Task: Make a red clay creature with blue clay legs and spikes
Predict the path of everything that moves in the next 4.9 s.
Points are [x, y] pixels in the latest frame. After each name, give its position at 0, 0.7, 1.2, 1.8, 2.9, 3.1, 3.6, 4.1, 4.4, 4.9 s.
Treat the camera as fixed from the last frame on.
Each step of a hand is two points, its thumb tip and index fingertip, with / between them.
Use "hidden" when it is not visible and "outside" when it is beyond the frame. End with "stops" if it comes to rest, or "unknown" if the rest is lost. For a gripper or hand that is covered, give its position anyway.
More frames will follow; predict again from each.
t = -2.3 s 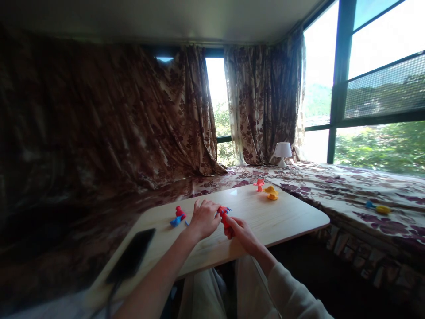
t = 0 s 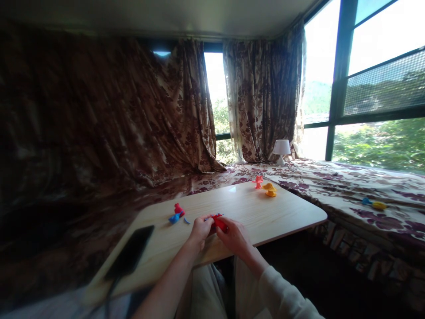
red clay creature with blue legs: [218, 222] [218, 222] [219, 222] [219, 220] [217, 218] [218, 218] [217, 218] [222, 211] [221, 212] [219, 218]
left hand: [216, 222]/[220, 217] [217, 219]/[220, 217] [218, 220]/[220, 214] [217, 218]/[217, 216] [216, 221]/[222, 213] [216, 221]/[223, 215] [214, 220]/[218, 211] [208, 219]/[210, 204] [214, 218]/[219, 201] [214, 218]/[221, 206]
right hand: [219, 227]/[214, 221] [220, 228]/[214, 223] [221, 230]/[215, 223] [220, 228]/[216, 219] [222, 223]/[216, 216] [222, 224]/[214, 218] [221, 225]/[218, 217] [224, 215]/[221, 218] [223, 215]/[220, 223] [219, 218]/[220, 229]

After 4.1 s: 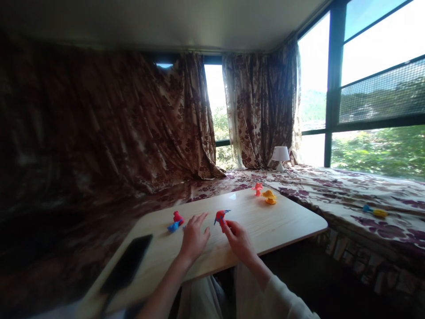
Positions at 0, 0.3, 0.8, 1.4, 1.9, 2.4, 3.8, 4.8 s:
red clay creature with blue legs: [221, 219] [221, 221] [219, 227] [216, 224] [222, 222] [215, 225] [217, 232] [213, 231]
left hand: [208, 228]/[209, 212] [213, 226]/[218, 209] [213, 227]/[220, 214] [213, 224]/[218, 218] [207, 224]/[208, 217] [215, 233]/[216, 229] [218, 238]/[218, 235] unknown
right hand: [223, 224]/[220, 226] [222, 223]/[220, 231] [219, 227]/[220, 238] [218, 226]/[217, 237] [222, 224]/[218, 223] [215, 229]/[210, 227] [218, 223]/[217, 223] [224, 219]/[221, 220]

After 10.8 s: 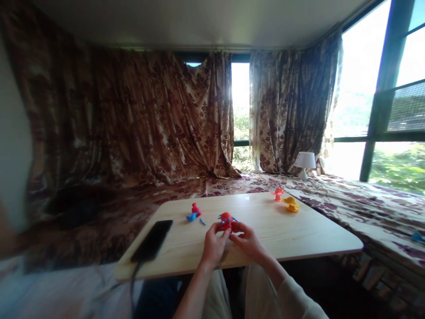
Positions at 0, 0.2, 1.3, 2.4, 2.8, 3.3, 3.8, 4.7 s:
left hand: [229, 229]/[228, 225] [230, 229]/[229, 225] [229, 228]/[229, 222] [228, 227]/[227, 222] [227, 227]/[227, 222] [227, 228]/[227, 223] [226, 227]/[222, 223] [228, 225]/[214, 214]
right hand: [228, 234]/[227, 226] [228, 232]/[227, 226] [231, 233]/[228, 226] [233, 225]/[232, 220] [234, 223]/[232, 221] [237, 226]/[234, 220] [232, 225]/[231, 218] [227, 229]/[225, 223]

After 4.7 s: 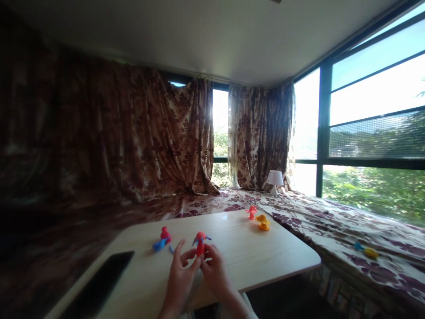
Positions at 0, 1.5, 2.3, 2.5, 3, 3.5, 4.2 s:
left hand: [200, 253]/[186, 241] [195, 245]/[202, 236] [195, 244]/[204, 237] [195, 247]/[203, 234] [197, 230]/[202, 235] [198, 231]/[202, 235] [196, 251]/[197, 247]
right hand: [199, 258]/[197, 251] [200, 261]/[196, 259] [198, 262]/[197, 261] [199, 262]/[196, 257] [202, 260]/[197, 260] [201, 257]/[198, 254] [206, 249]/[200, 251]

